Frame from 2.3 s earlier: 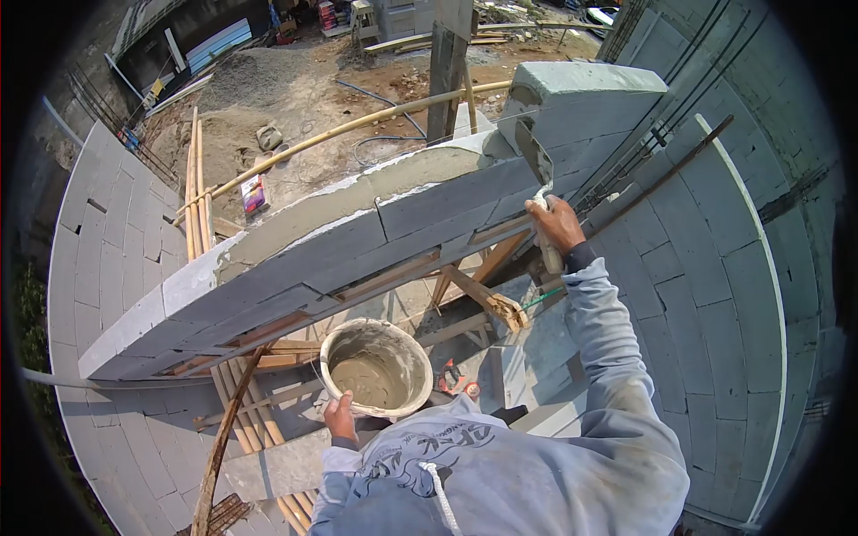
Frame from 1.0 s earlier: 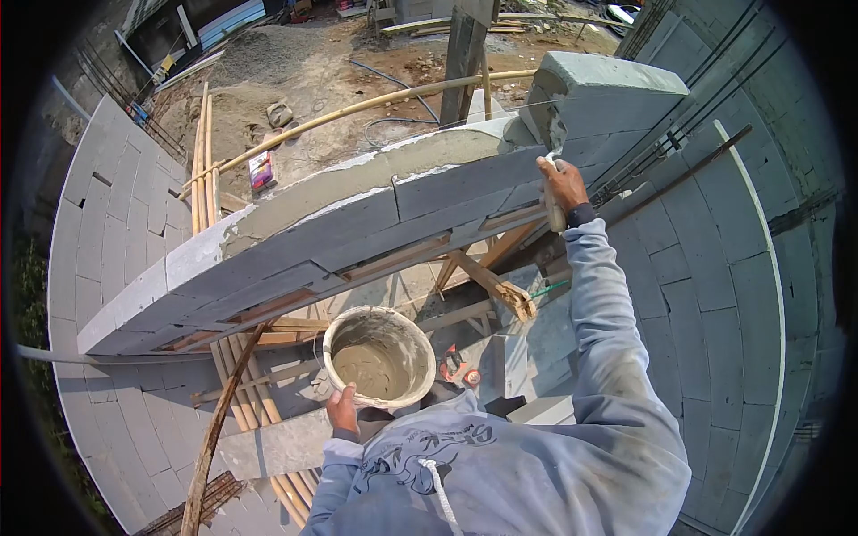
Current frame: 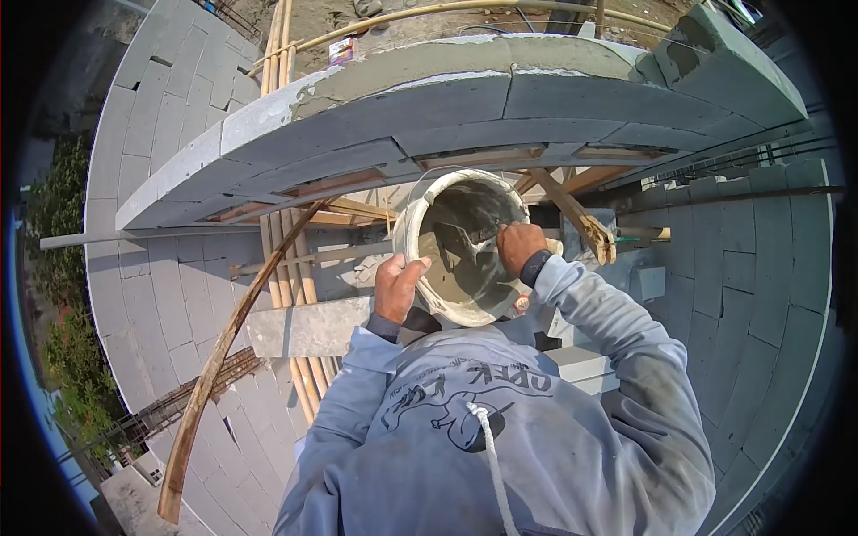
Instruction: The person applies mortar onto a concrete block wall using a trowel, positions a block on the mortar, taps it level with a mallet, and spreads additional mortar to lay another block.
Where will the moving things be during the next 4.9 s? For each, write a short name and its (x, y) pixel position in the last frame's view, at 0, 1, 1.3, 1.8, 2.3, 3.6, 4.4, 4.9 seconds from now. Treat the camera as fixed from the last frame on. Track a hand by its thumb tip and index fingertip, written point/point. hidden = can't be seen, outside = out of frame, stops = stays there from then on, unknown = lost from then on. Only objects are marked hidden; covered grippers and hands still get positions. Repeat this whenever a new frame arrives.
white mortar bucket: (465, 248) (448, 243) (443, 252) (440, 256) (441, 251) (388, 280) (334, 321) (334, 345)
metal trowel with wooden handle: (475, 249) (652, 144) (678, 112) (692, 100) (704, 134) (412, 271) (307, 305) (307, 305)
left hand: (425, 262)/(427, 266) (403, 257)/(406, 270) (398, 268)/(401, 282) (398, 271)/(402, 283) (398, 268)/(404, 276) (358, 318)/(364, 321) (323, 346)/(326, 345) (343, 384)/(335, 382)
right hand: (501, 236)/(509, 247) (639, 151)/(641, 159) (665, 110)/(661, 121) (682, 93)/(676, 105) (691, 137)/(683, 152) (427, 273)/(434, 254) (429, 298)/(437, 292) (401, 309)/(411, 306)

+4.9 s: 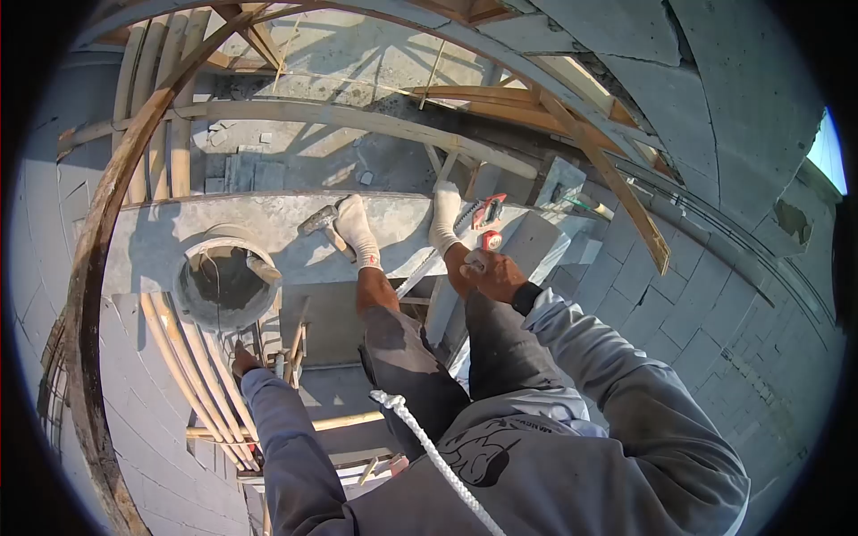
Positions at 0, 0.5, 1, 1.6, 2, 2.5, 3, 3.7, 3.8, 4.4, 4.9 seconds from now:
long light gray concrete block: (564, 326) (564, 326) (564, 326) (564, 326) (574, 315) (574, 309) (576, 309) (573, 308) (576, 311) (661, 358) (732, 379)
left hand: (249, 348)/(234, 343) (304, 251)/(301, 258) (540, 118)/(528, 118) (578, 271)/(581, 259) (555, 261)/(569, 242) (554, 261)/(568, 240) (552, 259)/(566, 237) (551, 258)/(567, 238) (551, 257)/(565, 237) (576, 341)/(559, 318) (626, 347)/(617, 331)
right hand: (464, 272)/(468, 263) (546, 327)/(547, 316) (562, 339)/(554, 338) (530, 315)/(524, 323) (539, 307)/(535, 324) (537, 300)/(537, 320) (538, 298)/(539, 320) (533, 302)/(536, 320) (534, 308)/(538, 325) (597, 396)/(615, 389) (660, 406)/(692, 375)

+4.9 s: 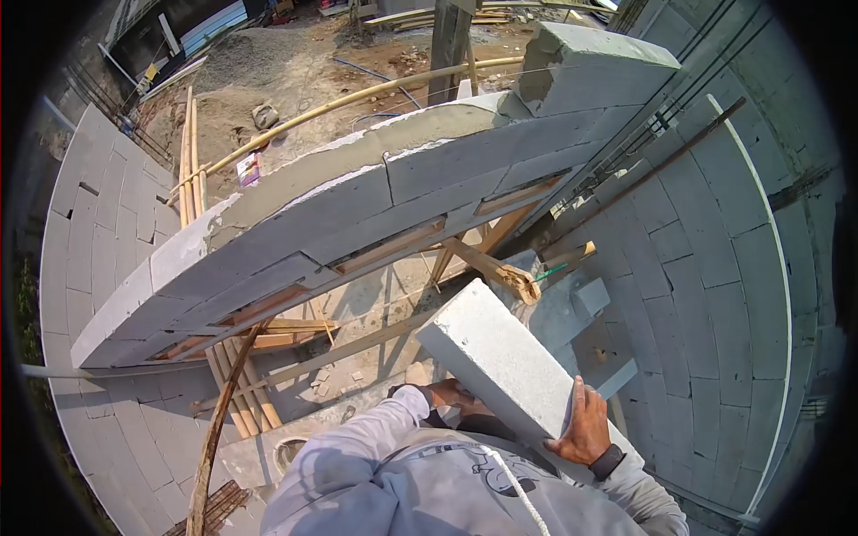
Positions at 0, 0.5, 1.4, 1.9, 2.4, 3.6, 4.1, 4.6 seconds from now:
long light gray concrete block: (523, 375) (386, 304) (264, 326) (214, 113) (277, 77) (328, 122) (360, 123) (358, 123)
left hand: (475, 405)/(480, 394) (367, 373)/(375, 352) (295, 393)/(301, 375) (192, 254)/(200, 232) (249, 154)/(267, 153) (349, 191)/(328, 194) (365, 189)/(362, 179) (381, 169)/(346, 182)
right hand: (549, 444)/(583, 381) (445, 381)/(386, 297) (282, 373)/(183, 333) (186, 170)/(128, 124) (302, 47)/(234, 12) (382, 102)/(317, 61) (390, 100)/(322, 70) (391, 95)/(326, 66)

